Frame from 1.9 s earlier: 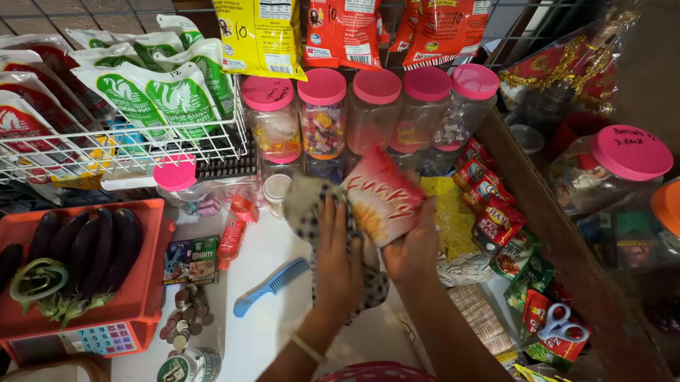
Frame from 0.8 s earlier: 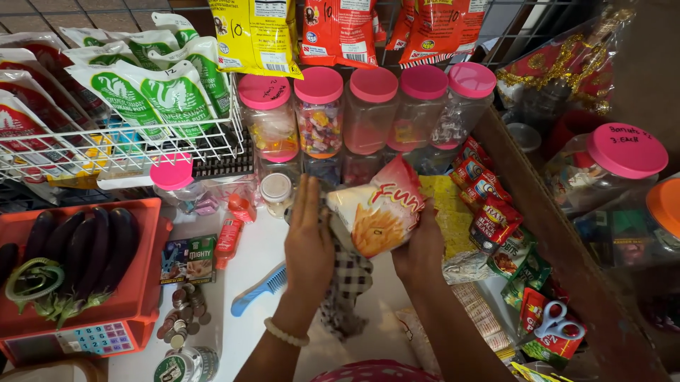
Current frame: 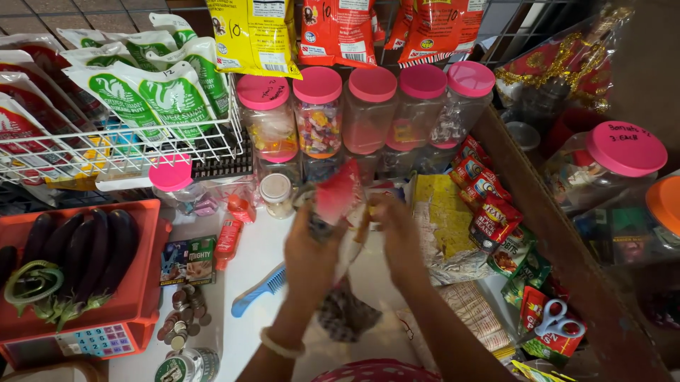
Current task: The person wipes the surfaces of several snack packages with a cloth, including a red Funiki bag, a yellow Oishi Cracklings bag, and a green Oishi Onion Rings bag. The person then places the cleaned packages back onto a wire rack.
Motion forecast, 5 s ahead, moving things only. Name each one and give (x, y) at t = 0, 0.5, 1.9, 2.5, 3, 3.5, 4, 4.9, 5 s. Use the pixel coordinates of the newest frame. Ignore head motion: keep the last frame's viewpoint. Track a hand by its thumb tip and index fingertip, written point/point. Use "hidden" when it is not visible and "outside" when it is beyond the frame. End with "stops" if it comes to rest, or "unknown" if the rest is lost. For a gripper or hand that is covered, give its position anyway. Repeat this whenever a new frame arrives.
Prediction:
red and white Funky snack bag: (344, 212) (361, 223) (376, 273) (386, 211) (376, 211) (378, 211) (350, 244) (361, 215) (358, 239)
checkered cloth: (338, 286) (320, 236) (337, 225) (321, 226) (343, 255) (320, 266) (317, 243) (324, 233) (325, 238)
left hand: (345, 225)/(325, 205) (337, 211)/(317, 182) (373, 249)/(369, 209) (359, 247)/(344, 209) (337, 230)/(331, 214) (314, 230)/(316, 233) (302, 210)/(306, 209) (360, 243)/(351, 208) (329, 216)/(317, 187)
right hand: (381, 213)/(372, 206) (378, 227)/(367, 210) (390, 220)/(364, 211) (426, 205)/(384, 194) (425, 210)/(389, 196) (423, 202)/(405, 199) (386, 227)/(373, 224) (377, 211)/(362, 199) (364, 224)/(356, 205)

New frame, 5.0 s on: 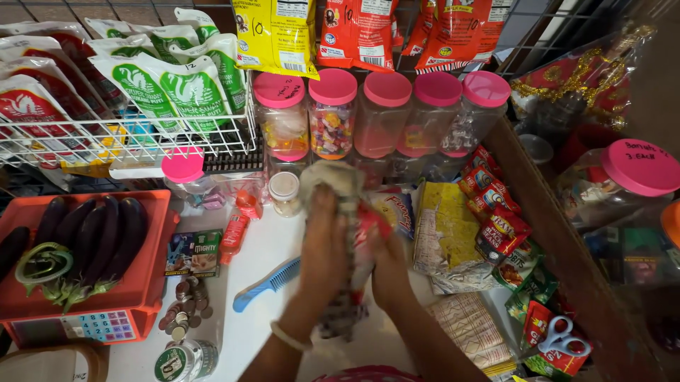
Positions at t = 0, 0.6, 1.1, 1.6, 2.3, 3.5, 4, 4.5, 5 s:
red and white Funky snack bag: (367, 242) (361, 239) (371, 221) (390, 214) (368, 208) hidden hidden hidden hidden
checkered cloth: (335, 239) (329, 259) (333, 273) (324, 245) (318, 224) hidden hidden hidden hidden
left hand: (340, 217)/(329, 187) (324, 223)/(321, 201) (314, 224)/(322, 211) (307, 225)/(314, 223) (337, 218)/(318, 186) unknown
right hand: (373, 227)/(366, 208) (403, 219)/(375, 211) (426, 203)/(398, 193) (429, 200)/(419, 194) (407, 194)/(381, 181) unknown

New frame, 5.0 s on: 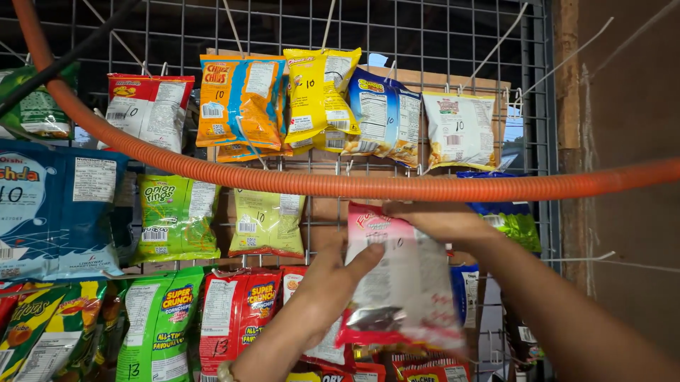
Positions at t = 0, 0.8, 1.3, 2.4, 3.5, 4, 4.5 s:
red and white Funky snack bag: (399, 280) (348, 213) (349, 216) (344, 244) stops
yellow Oishi Cracklings bag: (268, 222) (268, 222) (268, 222) (278, 212) (264, 297) outside outside
left hand: (377, 246)/(371, 247) (339, 188)/(334, 194) (338, 198)/(339, 204) (269, 197)/(232, 184) (241, 296)/(217, 256) outside outside
right hand: (386, 211)/(386, 209) (350, 159)/(353, 159) (355, 160)/(358, 161) (290, 215)/(304, 182) (293, 295)/(313, 224) outside outside

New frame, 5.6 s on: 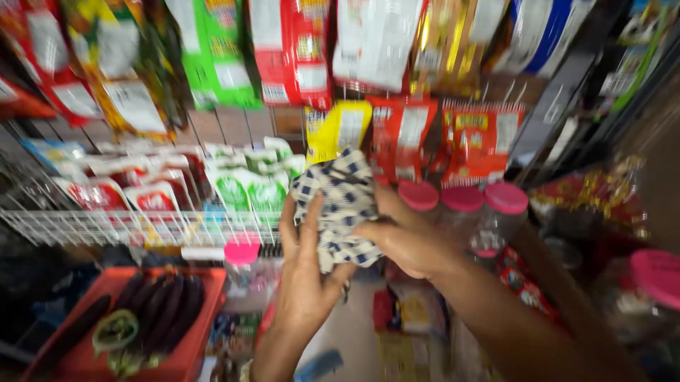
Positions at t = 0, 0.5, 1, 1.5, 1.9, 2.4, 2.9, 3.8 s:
checkered cloth: (338, 210) hidden outside outside outside outside outside (441, 19)
left hand: (346, 264)/(317, 193) (274, 2)/outside outside outside outside outside outside (311, 77)/outside
right hand: (349, 228)/(338, 187) outside outside outside outside outside outside (411, 118)/outside

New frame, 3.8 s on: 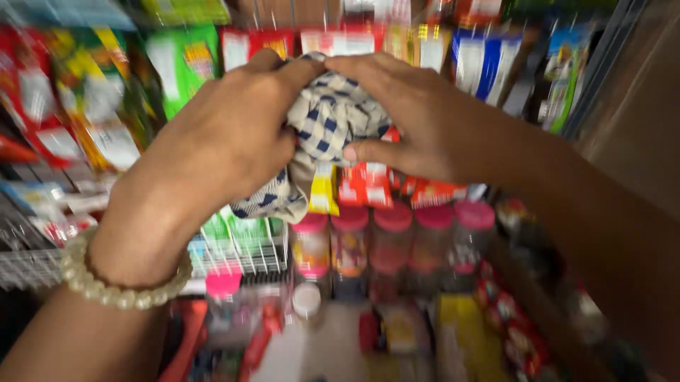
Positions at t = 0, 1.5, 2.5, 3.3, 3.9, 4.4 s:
checkered cloth: (319, 129) (378, 350) (389, 327) (354, 314) (356, 309) (356, 307)
yellow Oishi Cracklings bag: hidden outside (353, 325) (380, 309) (378, 333) (376, 346)
left hand: (275, 131)/(311, 72) (380, 366)/(362, 339) (388, 358)/(375, 321) (367, 319)/(359, 302) (351, 325)/(334, 281) (351, 318)/(348, 280)
right hand: (354, 158)/(335, 62) (385, 345)/(373, 344) (392, 325)/(378, 314) (375, 322)/(387, 297) (375, 328)/(366, 320) (402, 323)/(377, 318)

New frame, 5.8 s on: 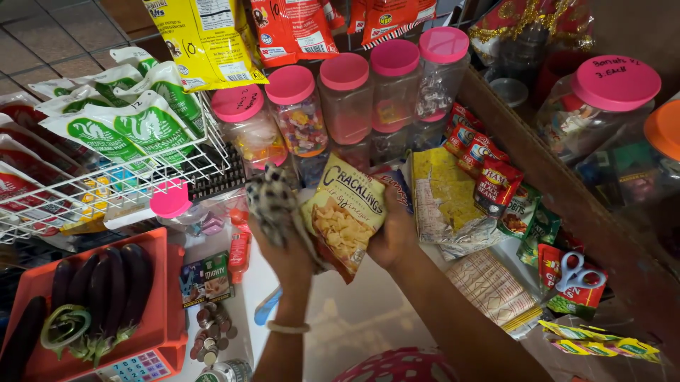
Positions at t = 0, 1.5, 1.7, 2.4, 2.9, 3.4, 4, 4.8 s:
checkered cloth: (276, 210) (293, 229) (318, 210) (331, 202) (340, 206) (310, 223) (288, 193) (269, 206)
yellow Oishi Cracklings bag: (344, 214) (342, 213) (339, 183) (351, 214) (310, 191) (361, 201) (341, 223) (366, 198)
left hand: (287, 218)/(261, 203) (319, 220)/(305, 204) (339, 225)/(332, 218) (348, 217)/(312, 184) (353, 223)/(326, 190) (305, 206)/(309, 213) (305, 192)/(274, 167) (272, 205)/(260, 187)
right hand: (392, 184)/(359, 181) (375, 174)/(377, 160) (349, 198)/(353, 171) (366, 192)/(340, 191) (367, 195)/(339, 192) (408, 168)/(376, 162) (367, 188)/(345, 181) (421, 167)/(385, 159)

